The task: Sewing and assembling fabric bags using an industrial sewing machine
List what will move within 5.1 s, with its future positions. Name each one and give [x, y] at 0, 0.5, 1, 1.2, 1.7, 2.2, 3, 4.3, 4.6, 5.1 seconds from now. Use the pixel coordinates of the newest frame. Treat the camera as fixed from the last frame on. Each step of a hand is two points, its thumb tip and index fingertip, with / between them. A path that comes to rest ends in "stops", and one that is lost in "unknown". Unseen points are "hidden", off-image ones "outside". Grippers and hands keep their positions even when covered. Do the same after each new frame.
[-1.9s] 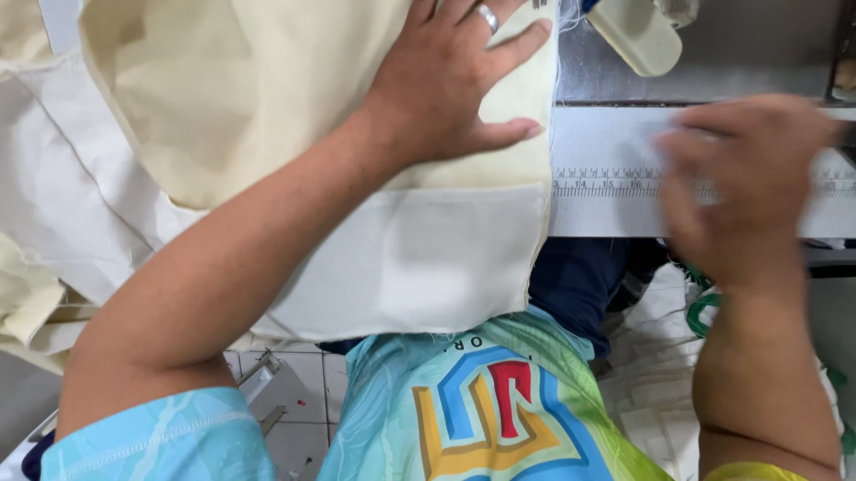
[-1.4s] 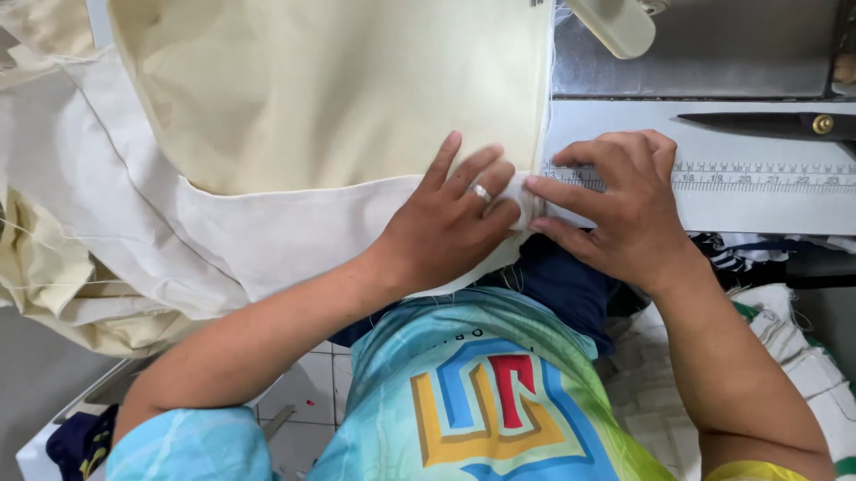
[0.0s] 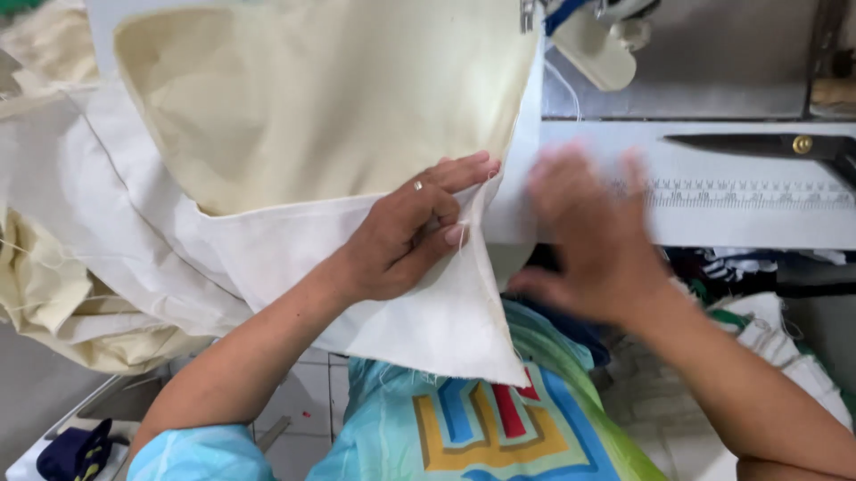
cream and white fabric bag: [334, 160] [332, 168] [338, 159] [340, 158] [305, 135] [300, 105] [304, 119] [293, 96] [259, 95] [265, 120]
left hand: [457, 224]/[442, 230] [479, 239]/[462, 239] [501, 227]/[499, 237] [497, 223]/[500, 230] [495, 176]/[512, 137] [489, 248]/[513, 104] [482, 210]/[512, 186] [486, 170]/[487, 154] [456, 64]/[471, 40] [458, 144]/[489, 98]
right hand: [510, 281]/[522, 178] [525, 282]/[547, 204] [521, 272]/[528, 232] [523, 266]/[533, 229] [524, 215]/[519, 155] [529, 193]/[524, 164] [520, 205]/[509, 208] [539, 91]/[512, 41] [548, 131]/[535, 97] [448, 216]/[452, 226]

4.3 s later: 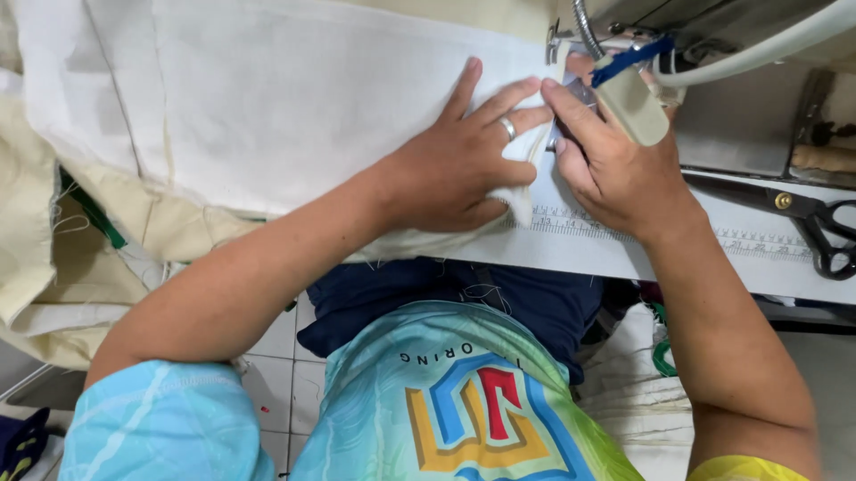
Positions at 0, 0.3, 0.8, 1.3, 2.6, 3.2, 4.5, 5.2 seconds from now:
cream and white fabric bag: [321, 107] [294, 107] [292, 129] [339, 143] [308, 165] [307, 154] [324, 132] [344, 147]
left hand: [505, 202]/[508, 187] [499, 103]/[511, 80] [477, 171]/[515, 132] [500, 204]/[516, 198] [322, 293]/[316, 291] [273, 191]/[273, 200] [220, 258]/[173, 241] [338, 226]/[348, 203]
right hand: [566, 134]/[548, 83] [572, 174]/[563, 139] [467, 245]/[469, 255] [495, 274]/[495, 260] [517, 220]/[515, 220] [546, 209]/[543, 203] [596, 188]/[595, 185] [550, 225]/[548, 223]

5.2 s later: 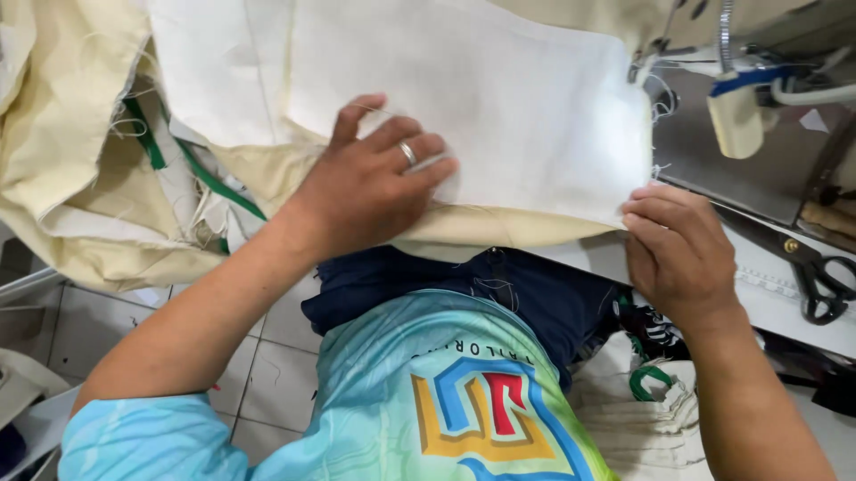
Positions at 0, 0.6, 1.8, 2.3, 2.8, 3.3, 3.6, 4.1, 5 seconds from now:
cream and white fabric bag: [455, 114] [440, 114] [443, 109] [434, 99] [462, 91] [476, 78] [455, 78] [441, 75] [434, 73]
left hand: [425, 189]/[446, 166] [559, 220]/[595, 195] [592, 201]/[595, 189] [560, 164]/[571, 181] [434, 156]/[469, 135] [365, 163]/[338, 138] [315, 178]/[309, 136] [273, 96]/[252, 103] [224, 82]/[222, 49]
right hand: [628, 222]/[624, 220] [615, 231]/[615, 233] [632, 209]/[632, 200] [639, 192]/[642, 183] [646, 179]/[648, 177] [647, 166]/[668, 181] [662, 163]/[687, 171] [672, 162]/[693, 171] [667, 178]/[675, 176]

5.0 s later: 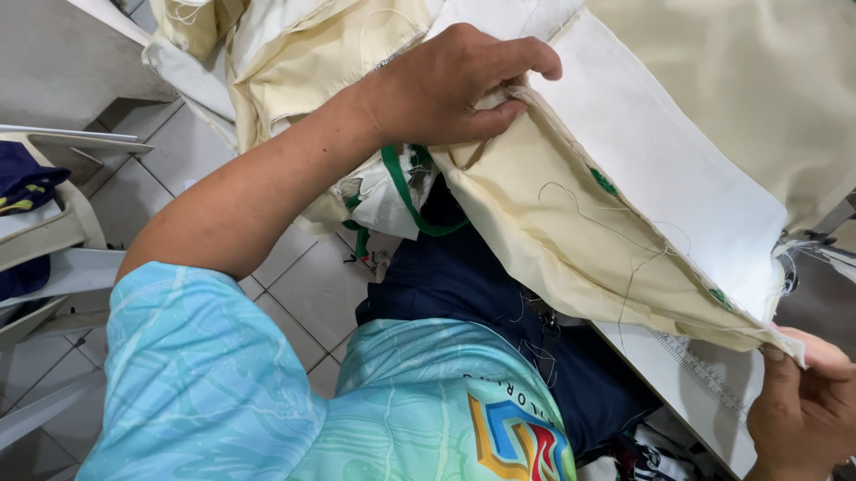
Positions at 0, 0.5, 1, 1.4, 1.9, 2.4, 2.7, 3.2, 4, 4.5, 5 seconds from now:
cream and white fabric bag: [649, 167] [669, 190] [675, 188] [680, 185] [710, 203] [719, 203] [648, 178] [643, 164] [648, 153] [643, 144] [640, 172]
left hand: [512, 97]/[546, 80] [674, 253]/[704, 230] [738, 304]/[722, 306] [818, 275]/[763, 264] [816, 286]/[762, 272] [827, 288]/[775, 278] [774, 326]/[761, 326] [709, 328]/[712, 322] [760, 293]/[727, 286] [711, 277]/[734, 277] [716, 295]/[698, 294]
right hand: [776, 340]/[784, 342] [710, 367]/[713, 337] [773, 384]/[792, 368] [712, 348]/[717, 341] [715, 376]/[790, 339] [736, 359]/[793, 341] [695, 339]/[698, 340] [705, 331]/[696, 333] [805, 313]/[834, 303] [701, 313]/[691, 321] [679, 347]/[672, 342]

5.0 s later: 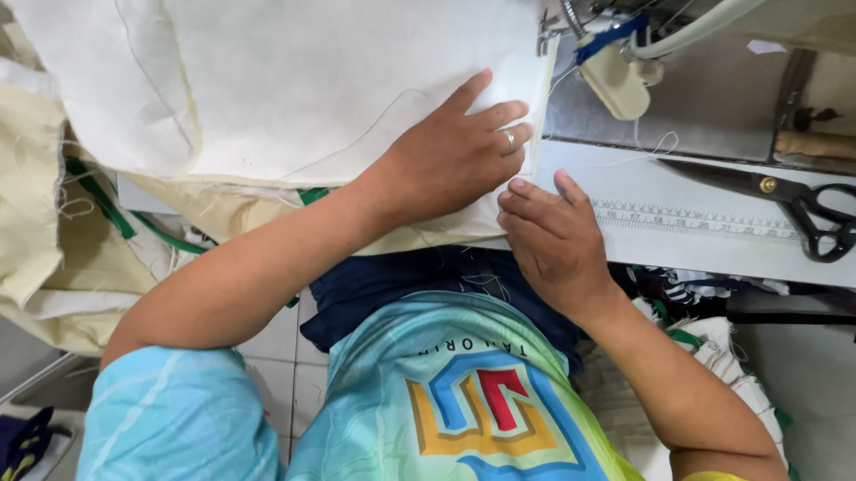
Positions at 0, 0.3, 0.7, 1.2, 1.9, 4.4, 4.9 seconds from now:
cream and white fabric bag: [334, 100] [331, 100] [323, 99] [315, 91] [309, 86] [291, 58] [300, 62]
left hand: [506, 148]/[497, 156] [508, 152]/[511, 157] [505, 141]/[495, 148] [505, 101]/[503, 100] [500, 90]/[505, 84] [521, 61]/[514, 45] [497, 87]/[485, 95]
right hand: [512, 221]/[501, 222] [509, 219]/[498, 220] [510, 202]/[501, 206] [516, 163]/[510, 169] [512, 149]/[508, 153] [499, 133]/[494, 105] [483, 141]/[482, 120]

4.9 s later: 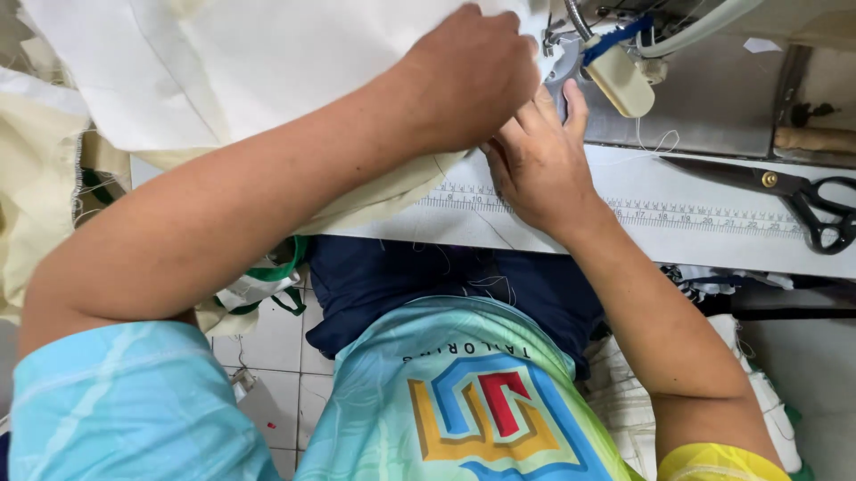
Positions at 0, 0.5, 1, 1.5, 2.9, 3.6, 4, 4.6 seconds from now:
cream and white fabric bag: [308, 67] [309, 75] [324, 91] [289, 100] [390, 39] [329, 132] [335, 126] [334, 97]
left hand: [500, 87]/[488, 95] [493, 74]/[484, 101] [519, 109]/[503, 120] [523, 53]/[500, 56] [487, 159]/[481, 146] [514, 190]/[507, 176] [529, 186]/[517, 169] [527, 156]/[517, 146]
right hand: [487, 139]/[486, 119] [501, 145]/[504, 145] [501, 166]/[501, 158] [503, 173]/[516, 173] [490, 224]/[480, 218] [497, 245]/[498, 244] [508, 234]/[515, 241] [512, 220]/[521, 226]

